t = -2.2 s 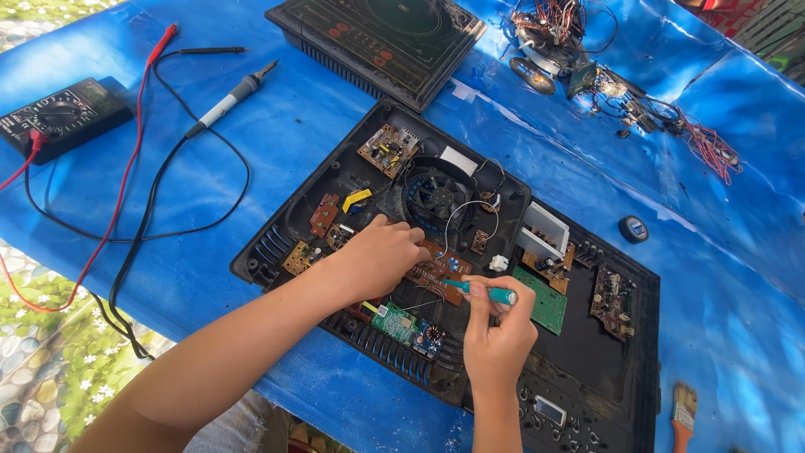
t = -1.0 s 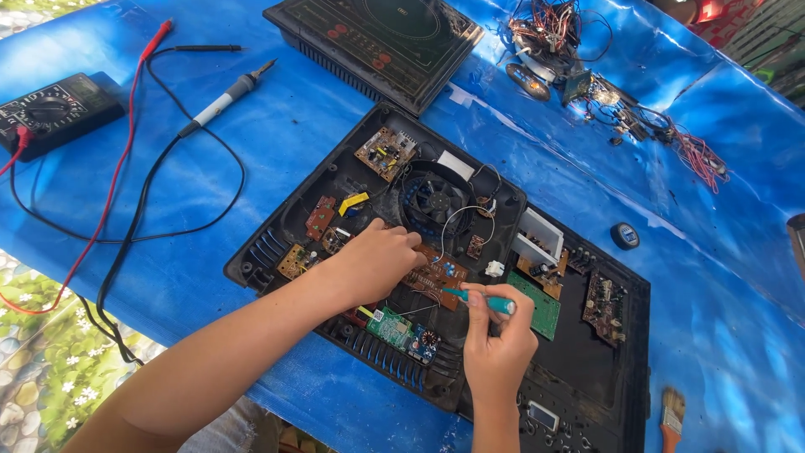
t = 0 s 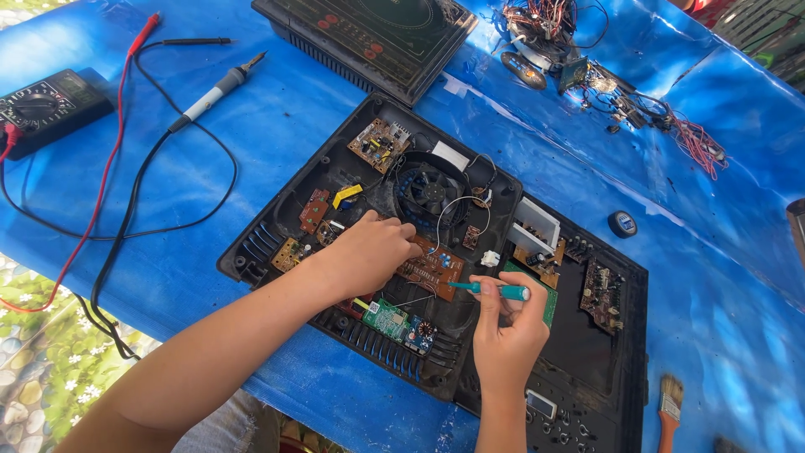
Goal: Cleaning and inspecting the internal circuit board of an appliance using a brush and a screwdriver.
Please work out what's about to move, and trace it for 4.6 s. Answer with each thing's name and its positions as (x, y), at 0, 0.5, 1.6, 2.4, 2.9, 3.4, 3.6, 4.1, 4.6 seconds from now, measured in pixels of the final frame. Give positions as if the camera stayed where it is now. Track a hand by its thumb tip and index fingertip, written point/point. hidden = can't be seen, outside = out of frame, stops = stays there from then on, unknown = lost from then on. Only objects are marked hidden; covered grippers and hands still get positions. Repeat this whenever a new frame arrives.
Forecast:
teal screwdriver: (489, 289) (490, 290) (486, 289) (478, 290) (480, 287) (468, 285) (475, 286) (474, 289) (464, 283)
right hand: (488, 286)/(500, 278) (486, 285)/(497, 283) (488, 283)/(499, 284) (478, 286)/(488, 287) (477, 276)/(489, 280) (459, 277)/(472, 280) (471, 276)/(483, 279) (470, 280)/(481, 284) (455, 275)/(470, 278)

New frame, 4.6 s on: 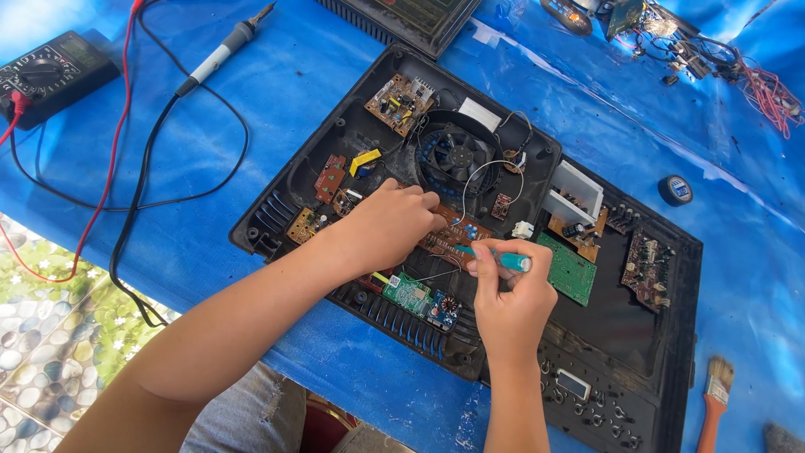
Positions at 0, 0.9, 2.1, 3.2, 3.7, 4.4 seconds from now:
teal screwdriver: (492, 255) (487, 261) (480, 261) (472, 260) (467, 259) (461, 261)
right hand: (481, 247)/(498, 250) (478, 251)/(492, 256) (472, 257)/(488, 255) (461, 261)/(474, 254) (456, 263)/(466, 255) (448, 261)/(457, 256)

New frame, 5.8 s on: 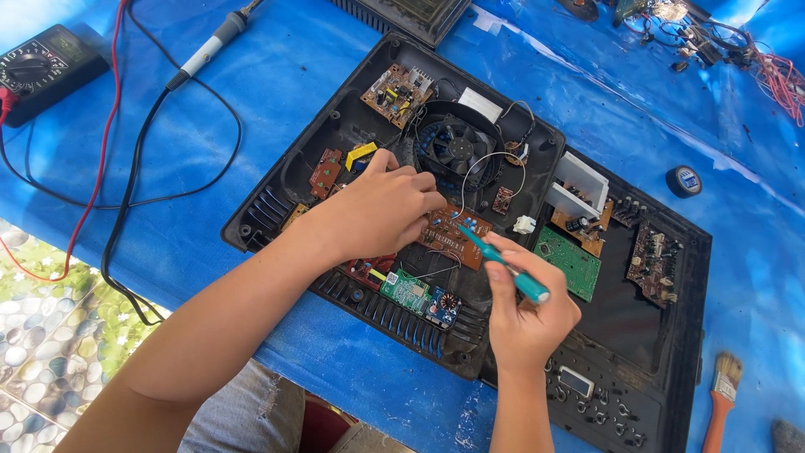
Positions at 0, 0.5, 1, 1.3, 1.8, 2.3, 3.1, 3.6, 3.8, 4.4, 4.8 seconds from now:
teal screwdriver: (503, 262) (451, 253) (459, 252) (492, 259) (466, 250) (491, 252) (489, 260) (481, 254) (500, 256) (475, 259) (465, 262)
left hand: (420, 225)/(432, 211) (396, 218)/(419, 212) (397, 214)/(417, 212) (396, 218)/(417, 214) (396, 220)/(413, 215) (391, 220)/(411, 216) (391, 208)/(418, 215) (407, 209)/(418, 219) stops
right hand: (495, 259)/(505, 258) (438, 256)/(440, 248) (447, 255)/(448, 247) (485, 247)/(489, 247) (455, 248)/(460, 242) (488, 248)/(490, 249) (483, 259)/(482, 244) (478, 254)/(473, 236) (500, 251)/(494, 243) (460, 259)/(466, 240) (450, 270)/(457, 241)

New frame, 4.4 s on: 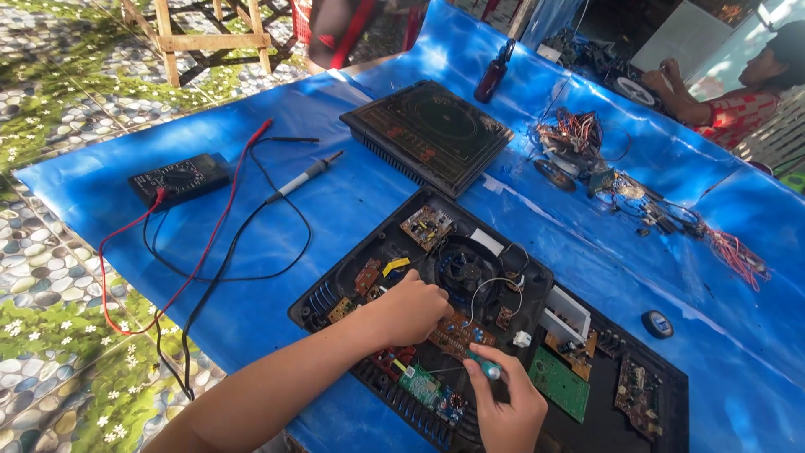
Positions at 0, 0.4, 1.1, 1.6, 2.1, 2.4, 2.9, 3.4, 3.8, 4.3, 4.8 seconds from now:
teal screwdriver: (482, 361) (474, 362) (510, 362) (493, 357) (496, 359) (495, 357) (502, 362) (509, 363) (505, 361) stops
left hand: (431, 317)/(439, 321) (431, 318)/(436, 324) (441, 325)/(448, 314) (435, 339)/(443, 325) (429, 338)/(442, 326) (431, 340)/(440, 327) (428, 338)/(442, 326) (433, 343)/(442, 326) stops
right hand: (470, 360)/(475, 345) (462, 367)/(468, 344) (508, 359)/(509, 353) (490, 351)/(494, 353) (494, 352)/(495, 353) (497, 351)/(497, 352) (502, 353)/(500, 354) (511, 353)/(509, 355) (506, 352)/(504, 354) stops

